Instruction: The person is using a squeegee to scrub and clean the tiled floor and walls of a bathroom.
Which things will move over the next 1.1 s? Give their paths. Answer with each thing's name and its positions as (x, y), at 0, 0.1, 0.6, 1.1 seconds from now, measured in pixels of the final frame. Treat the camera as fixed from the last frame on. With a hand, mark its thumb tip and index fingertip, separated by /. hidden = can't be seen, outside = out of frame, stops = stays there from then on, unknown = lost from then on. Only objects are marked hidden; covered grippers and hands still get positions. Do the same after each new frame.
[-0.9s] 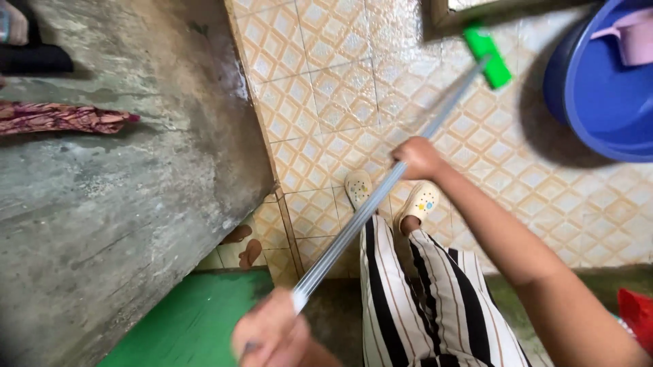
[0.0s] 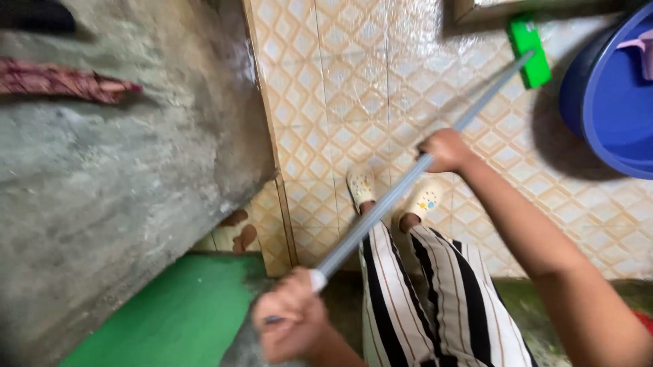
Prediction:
long-handled floor squeegee with green head: (405, 182) (373, 195) (397, 170) (286, 129)
left hand: (286, 330)/(295, 328) (230, 347)/(249, 354) (271, 295)/(277, 293) (50, 242)/(66, 240)
right hand: (416, 163)/(430, 164) (381, 170)/(398, 174) (410, 139)/(421, 148) (322, 117)/(328, 121)

